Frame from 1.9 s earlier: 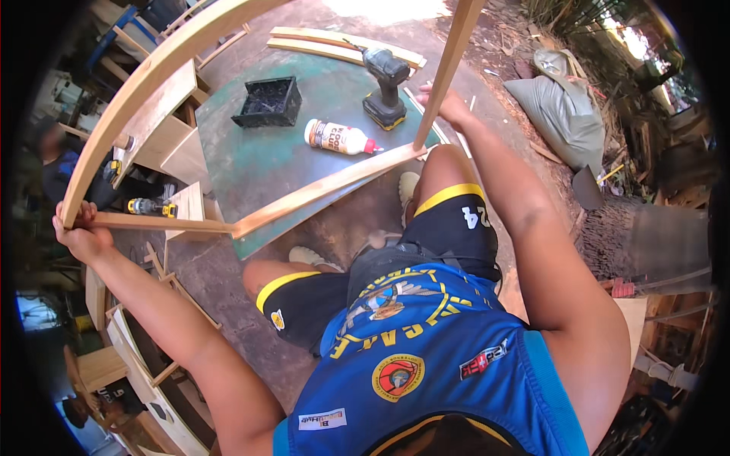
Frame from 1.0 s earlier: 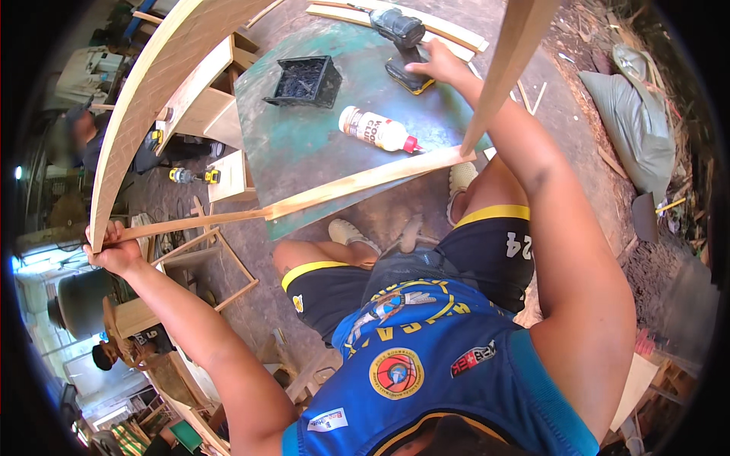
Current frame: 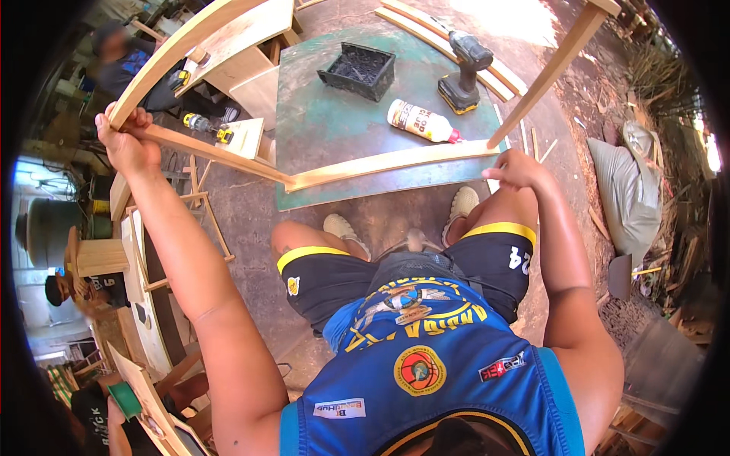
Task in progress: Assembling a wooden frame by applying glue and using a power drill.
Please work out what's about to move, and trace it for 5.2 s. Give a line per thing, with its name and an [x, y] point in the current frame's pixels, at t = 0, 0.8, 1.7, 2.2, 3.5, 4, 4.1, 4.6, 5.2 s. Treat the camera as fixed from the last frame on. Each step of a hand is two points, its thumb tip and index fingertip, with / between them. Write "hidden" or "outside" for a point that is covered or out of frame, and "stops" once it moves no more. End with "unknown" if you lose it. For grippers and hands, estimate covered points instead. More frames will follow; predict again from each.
U-shaped wooden frame: [394, 161] [364, 183] [378, 164] [382, 158] [355, 174] [348, 185] [348, 187] [332, 195] [329, 196]
curved wooden slat: [240, 6] outside [382, 84] [398, 102] [339, 145] stops
wood glue bottle with red cap: [422, 122] [422, 122] [422, 122] [422, 122] [390, 67] [140, 20] [78, 78] [80, 96] [82, 99]
left hand: [102, 115]/[123, 102] [122, 122]/[149, 90] [192, 110]/[196, 100] [186, 115]/[190, 104] [200, 107]/[205, 99] [203, 100]/[211, 98] stops
right hand: [489, 171]/[503, 175] outside [406, 92]/[399, 81] [415, 107]/[410, 95] [401, 85]/[407, 59] outside unknown

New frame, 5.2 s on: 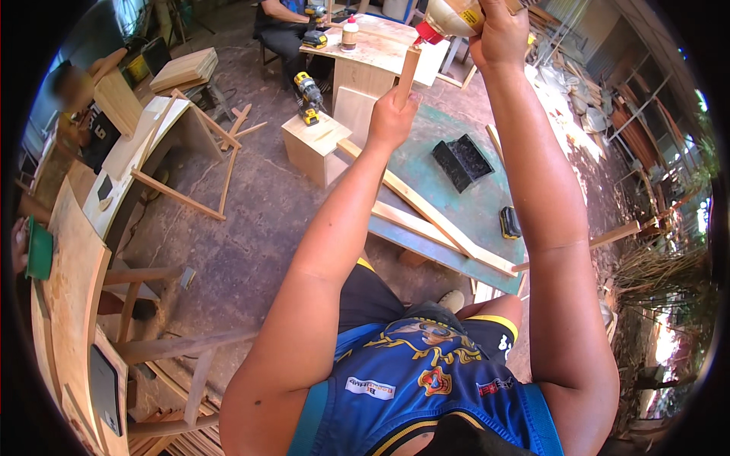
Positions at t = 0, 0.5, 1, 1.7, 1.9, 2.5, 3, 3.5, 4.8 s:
U-shaped wooden frame: [440, 237] [440, 236] [442, 237] [467, 245] [468, 245] [470, 245] [470, 244] [470, 245] [452, 233]
wood glue bottle with red cap: [465, 11] [497, 25] [605, 37] [672, 250] [670, 246] [671, 249] [671, 248] [667, 247] [488, 205]
left hand: [417, 96]/[412, 101] [418, 97]/[413, 99] [412, 98]/[410, 100] [390, 88]/[391, 91] [390, 88]/[390, 91] [388, 86]/[388, 91] [388, 87]/[389, 91] [391, 88]/[391, 92] [405, 99]/[402, 105]
right hand: outside [477, 22]/[496, 1] [631, 45]/[620, 20] [675, 250]/[682, 248] [672, 246]/[678, 243] [669, 247]/[678, 245] [668, 248]/[677, 243] [660, 244]/[673, 240] [475, 217]/[477, 206]

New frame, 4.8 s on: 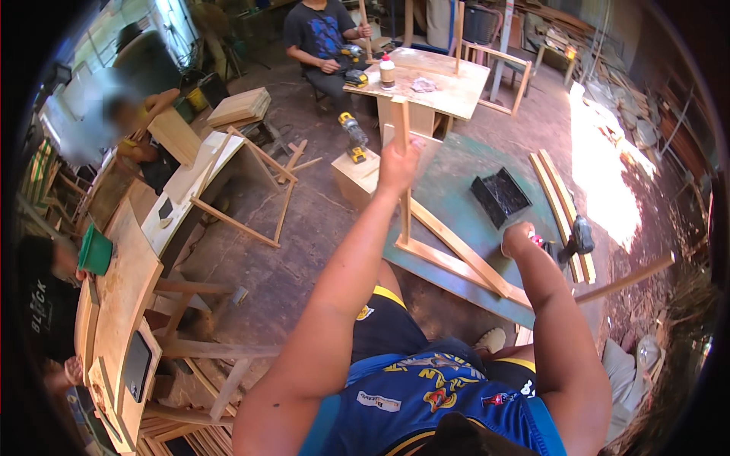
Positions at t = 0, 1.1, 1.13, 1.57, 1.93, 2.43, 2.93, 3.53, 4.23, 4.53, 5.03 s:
U-shaped wooden frame: [470, 272] [464, 279] [464, 279] [463, 279] [464, 278] [463, 277] [463, 278] [493, 281] stops
left hand: [420, 140]/[419, 145] [424, 139]/[426, 138] [424, 139]/[426, 138] [426, 137]/[425, 138] [426, 138]/[427, 138] [426, 137]/[427, 137] [422, 138]/[423, 141] [410, 136]/[413, 140] [403, 133]/[405, 135] unknown
right hand: [512, 253]/[515, 241] [416, 132]/[405, 94] [415, 131]/[405, 93] [413, 137]/[402, 94] [413, 137]/[403, 95] [409, 138]/[400, 96] [415, 136]/[411, 99] [662, 249]/[685, 241] [660, 258]/[671, 250] stops

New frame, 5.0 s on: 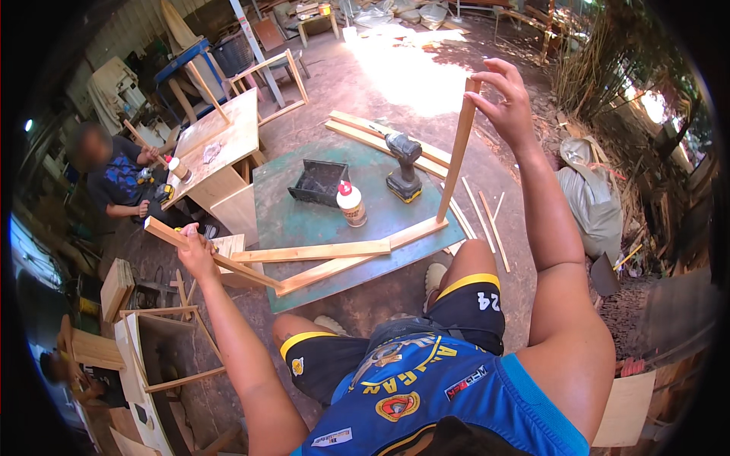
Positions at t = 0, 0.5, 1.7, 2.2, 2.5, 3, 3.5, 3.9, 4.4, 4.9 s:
left hand: [190, 226]/[195, 226] [191, 226]/[196, 226] [191, 225]/[196, 224] [191, 224]/[196, 223] [190, 225]/[195, 225] [189, 226]/[195, 226] [196, 228]/[200, 219] [203, 215]/[207, 215] [196, 220]/[201, 220] [214, 231]/[215, 232]
right hand: [470, 95]/[476, 76] [470, 93]/[474, 73] [468, 95]/[475, 71] [468, 112]/[485, 88] [461, 105]/[476, 76] [525, 120]/[492, 103] [446, 181]/[445, 187] [399, 256]/[407, 263] [389, 279]/[392, 284] [389, 270]/[398, 280]

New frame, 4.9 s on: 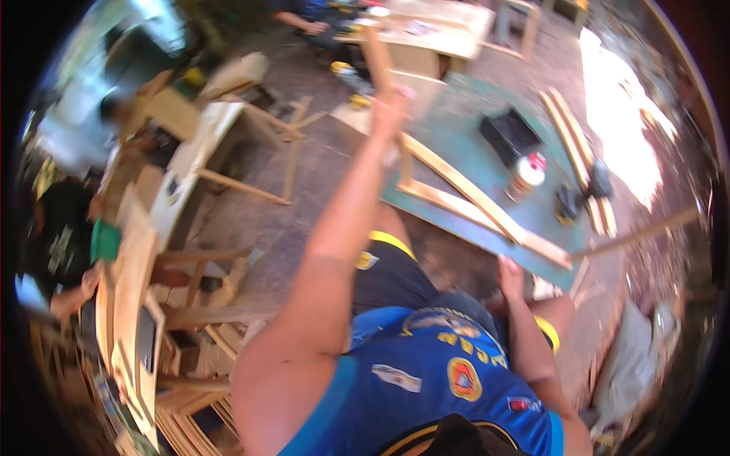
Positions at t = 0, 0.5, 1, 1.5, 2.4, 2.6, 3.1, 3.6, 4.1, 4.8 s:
left hand: [408, 91]/[407, 93] [421, 116]/[408, 104] [407, 142]/[374, 115] [465, 260]/[465, 230] [466, 276]/[466, 263] [465, 276]/[465, 262] [465, 279]/[465, 265] [464, 277]/[465, 263] [469, 277]/[473, 263] [469, 273]/[470, 261]
right hand: [503, 257]/[501, 271] [499, 259]/[496, 261] [506, 258]/[508, 270] [493, 261]/[493, 267] [491, 273]/[497, 276] [491, 273]/[494, 274] [495, 269]/[495, 272] [496, 268]/[500, 275] [498, 271]/[496, 273] [494, 210]/[502, 216]

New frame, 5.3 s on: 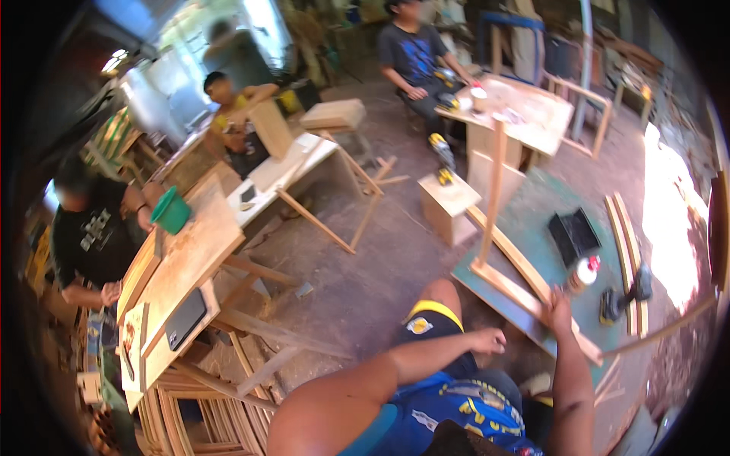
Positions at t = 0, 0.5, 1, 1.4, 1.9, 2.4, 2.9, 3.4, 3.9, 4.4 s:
curved wooden slat: [519, 262] [553, 305] [502, 315] [488, 293] [481, 297] [481, 300] [482, 304] [486, 298] stops
left hand: [503, 351]/[502, 344] [502, 354]/[505, 345] [494, 352]/[497, 344] [505, 327]/[512, 315] [513, 313]/[524, 292] [513, 316]/[525, 295] [513, 318]/[525, 297] [514, 311]/[526, 291] [512, 329]/[529, 308] [511, 329]/[526, 311]
right hand: [548, 303]/[556, 286] [583, 376]/[594, 359] [545, 360]/[551, 347] [516, 333]/[524, 321] [576, 258]/[576, 256] [580, 248]/[579, 245] [580, 228]/[580, 228] [550, 343]/[550, 347] [548, 348]/[549, 349] [544, 349]/[548, 352]

